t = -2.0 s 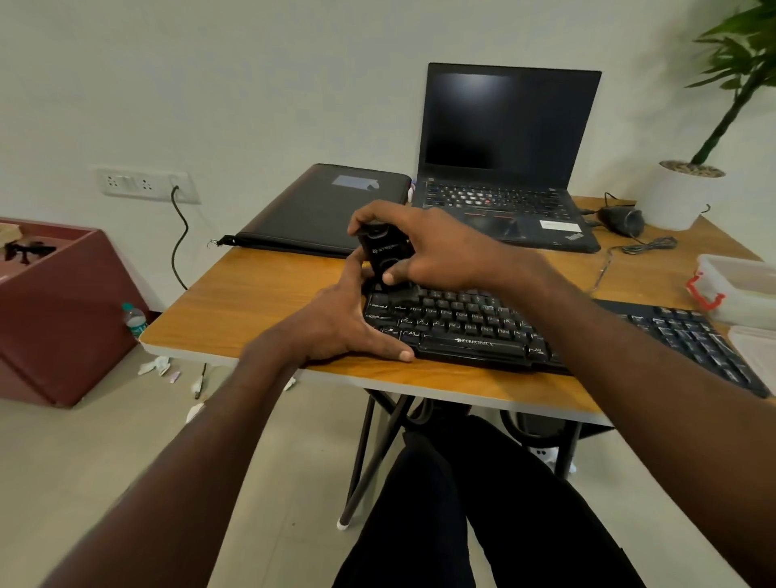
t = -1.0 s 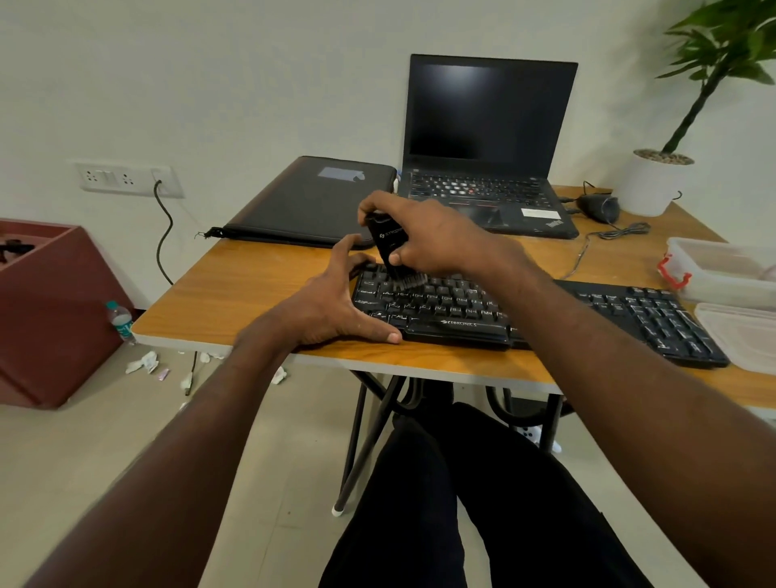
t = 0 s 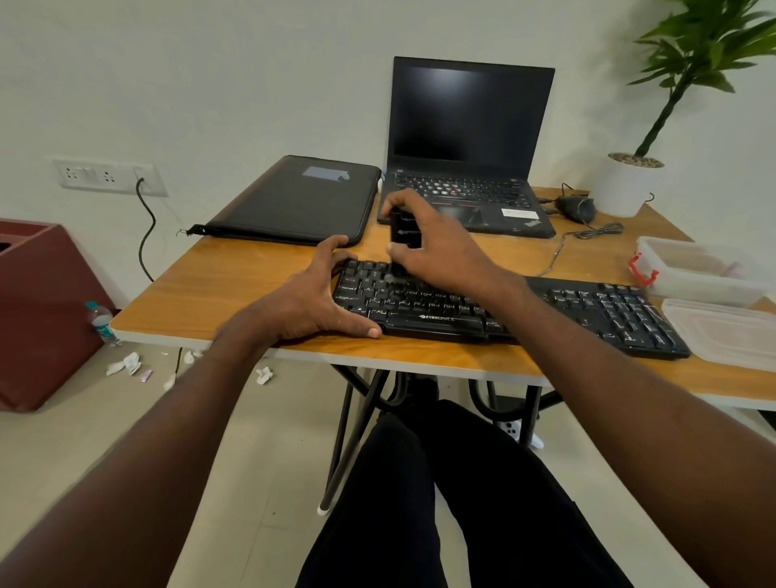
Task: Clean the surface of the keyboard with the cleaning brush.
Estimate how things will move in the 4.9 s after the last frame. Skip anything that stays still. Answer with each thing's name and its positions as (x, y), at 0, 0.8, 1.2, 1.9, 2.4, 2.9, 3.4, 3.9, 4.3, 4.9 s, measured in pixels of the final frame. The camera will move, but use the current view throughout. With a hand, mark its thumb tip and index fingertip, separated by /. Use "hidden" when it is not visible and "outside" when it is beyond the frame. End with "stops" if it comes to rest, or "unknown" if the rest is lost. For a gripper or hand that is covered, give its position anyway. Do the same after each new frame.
black cleaning brush: (406, 240) (458, 253) (460, 256) (463, 246) (493, 255) (550, 257) (552, 268) (549, 265) (546, 261) (555, 267)
left hand: (377, 339)/(356, 239) (381, 324)/(355, 241) (398, 258)/(382, 239) (390, 261)/(386, 255) (420, 258)/(409, 247) (446, 283)/(443, 262) stops
right hand: (392, 245)/(387, 206) (436, 249)/(430, 220) (443, 249)/(438, 224) (450, 243)/(449, 213) (476, 248)/(477, 219) (528, 250)/(531, 219) (536, 258)/(537, 228) (535, 266)/(529, 235) (538, 253)/(541, 222) (540, 264)/(533, 235)

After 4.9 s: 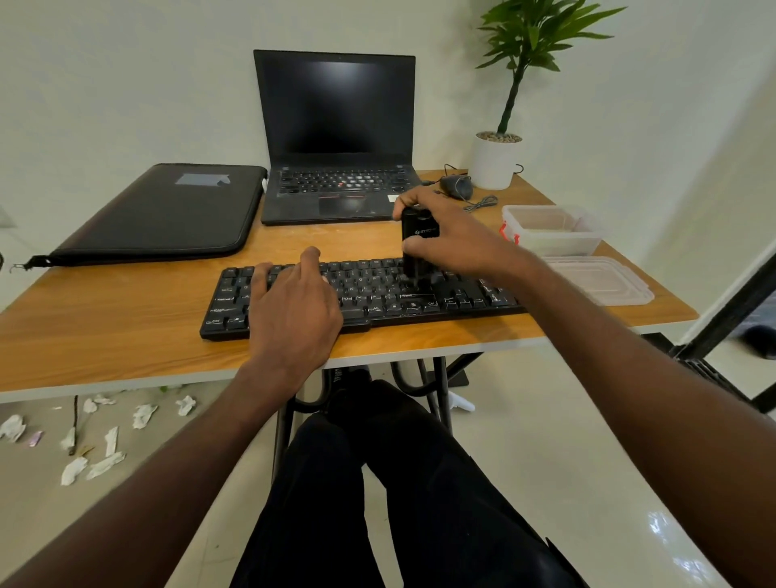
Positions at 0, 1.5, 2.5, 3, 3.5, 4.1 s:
black cleaning brush: (420, 244) (245, 259) (275, 261) (331, 246) (294, 254) (349, 244)
left hand: (321, 278)/(316, 254) (237, 332)/(211, 251) (238, 335)/(218, 251) (239, 333)/(219, 256) stops
right hand: (406, 243)/(395, 217) (237, 266)/(197, 224) (281, 271)/(237, 236) (322, 252)/(291, 211) (290, 261)/(253, 224) (350, 247)/(323, 210)

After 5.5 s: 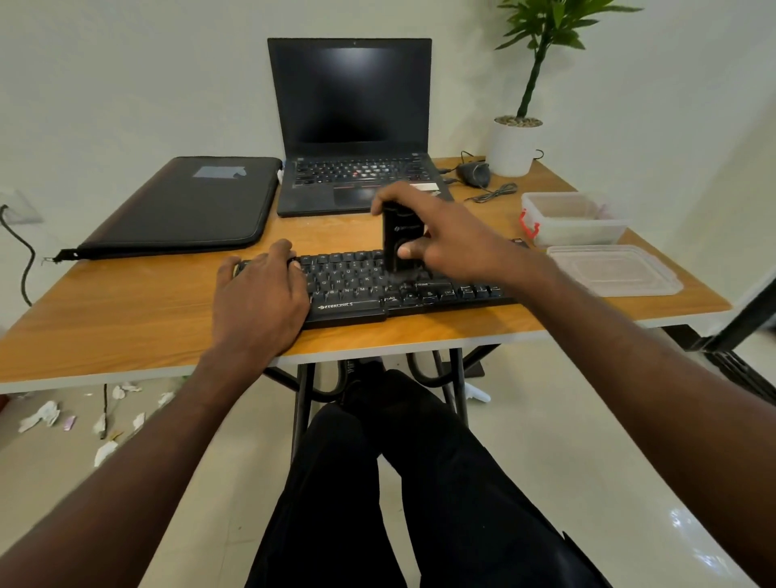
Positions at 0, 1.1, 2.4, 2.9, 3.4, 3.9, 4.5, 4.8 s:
black cleaning brush: (401, 238) (403, 232) (363, 225) (277, 239) (434, 228) (393, 216) (244, 243) (261, 241)
left hand: (294, 262)/(292, 253) (290, 262)/(290, 252) (246, 242)/(250, 239) (221, 243)/(239, 257) (231, 243)/(242, 258) (239, 243)/(241, 250) (265, 336)/(241, 242) (264, 336)/(245, 242)
right hand: (412, 252)/(381, 211) (412, 242)/(387, 195) (354, 234)/(353, 174) (281, 249)/(253, 195) (439, 232)/(423, 178) (384, 223)/(361, 172) (238, 246)/(209, 196) (253, 250)/(217, 198)

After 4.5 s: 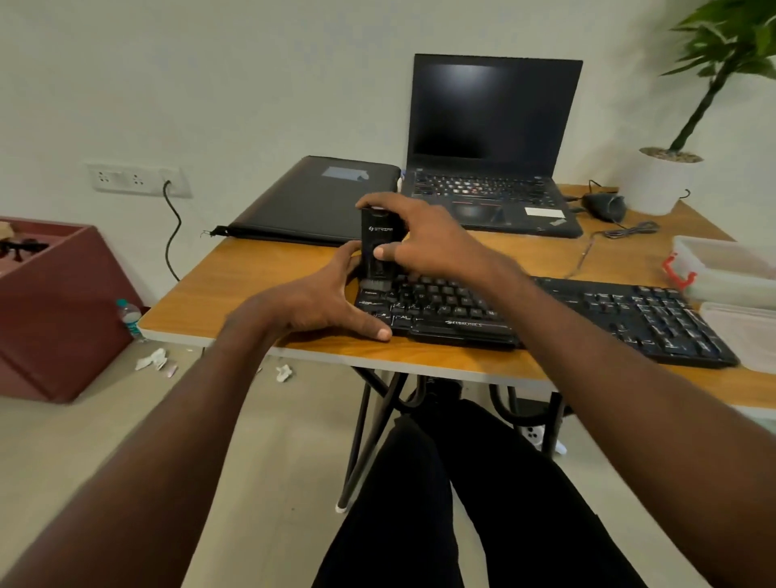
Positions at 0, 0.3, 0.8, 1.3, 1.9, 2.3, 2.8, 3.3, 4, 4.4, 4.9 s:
black cleaning brush: (381, 245) (399, 246) (402, 256) (365, 254) (362, 258) (409, 268) (401, 261) (434, 277) (434, 267) (471, 272) (487, 275)
left hand: (386, 339)/(372, 242) (389, 339)/(376, 243) (390, 340)/(376, 243) (389, 339)/(380, 249) (387, 336)/(379, 247) (388, 340)/(371, 241) (394, 335)/(373, 242) (392, 335)/(374, 243) (394, 333)/(376, 246) (398, 334)/(376, 248) (420, 250)/(412, 234)
right hand: (376, 247)/(360, 196) (391, 253)/(370, 199) (403, 261)/(379, 202) (379, 261)/(337, 205) (360, 263)/(338, 205) (408, 270)/(376, 221) (414, 268)/(376, 222) (444, 278)/(404, 230) (447, 274)/(420, 216) (479, 276)/(447, 224) (471, 271)/(468, 227)

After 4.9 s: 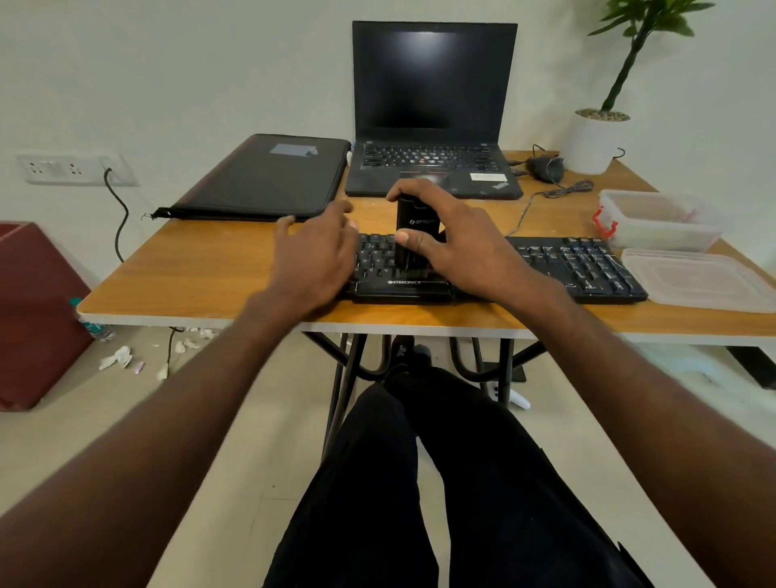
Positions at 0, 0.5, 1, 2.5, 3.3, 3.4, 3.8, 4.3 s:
black cleaning brush: (416, 233) (447, 221) (466, 236) (530, 232) (600, 198) (566, 197) (573, 202) (551, 215)
left hand: (356, 215)/(351, 202) (378, 234)/(377, 238) (386, 242)/(381, 251) (384, 231)/(375, 253) (495, 267)/(482, 259) stops
right hand: (400, 230)/(395, 188) (430, 216)/(420, 178) (452, 231)/(438, 193) (517, 229)/(509, 199) (592, 188)/(598, 148) (568, 197)/(563, 152) (573, 199)/(546, 174) (558, 206)/(533, 178)

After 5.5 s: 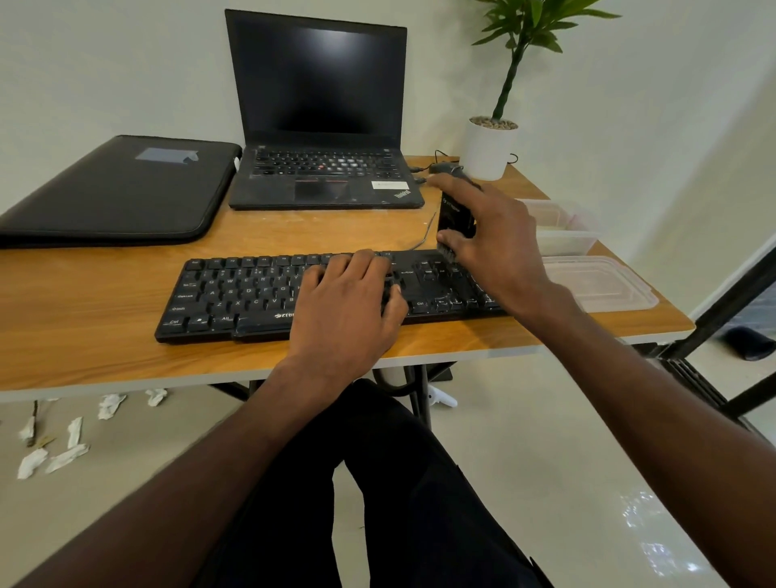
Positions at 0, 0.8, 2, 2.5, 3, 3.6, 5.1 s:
black cleaning brush: (456, 221) (478, 216) (502, 209) (502, 224) (502, 208) (485, 212) (457, 233)
right hand: (436, 233)/(437, 168) (468, 240)/(460, 177) (499, 231)/(496, 185) (507, 237)/(505, 198) (492, 226)/(507, 185) (487, 233)/(488, 188) (465, 243)/(453, 199)

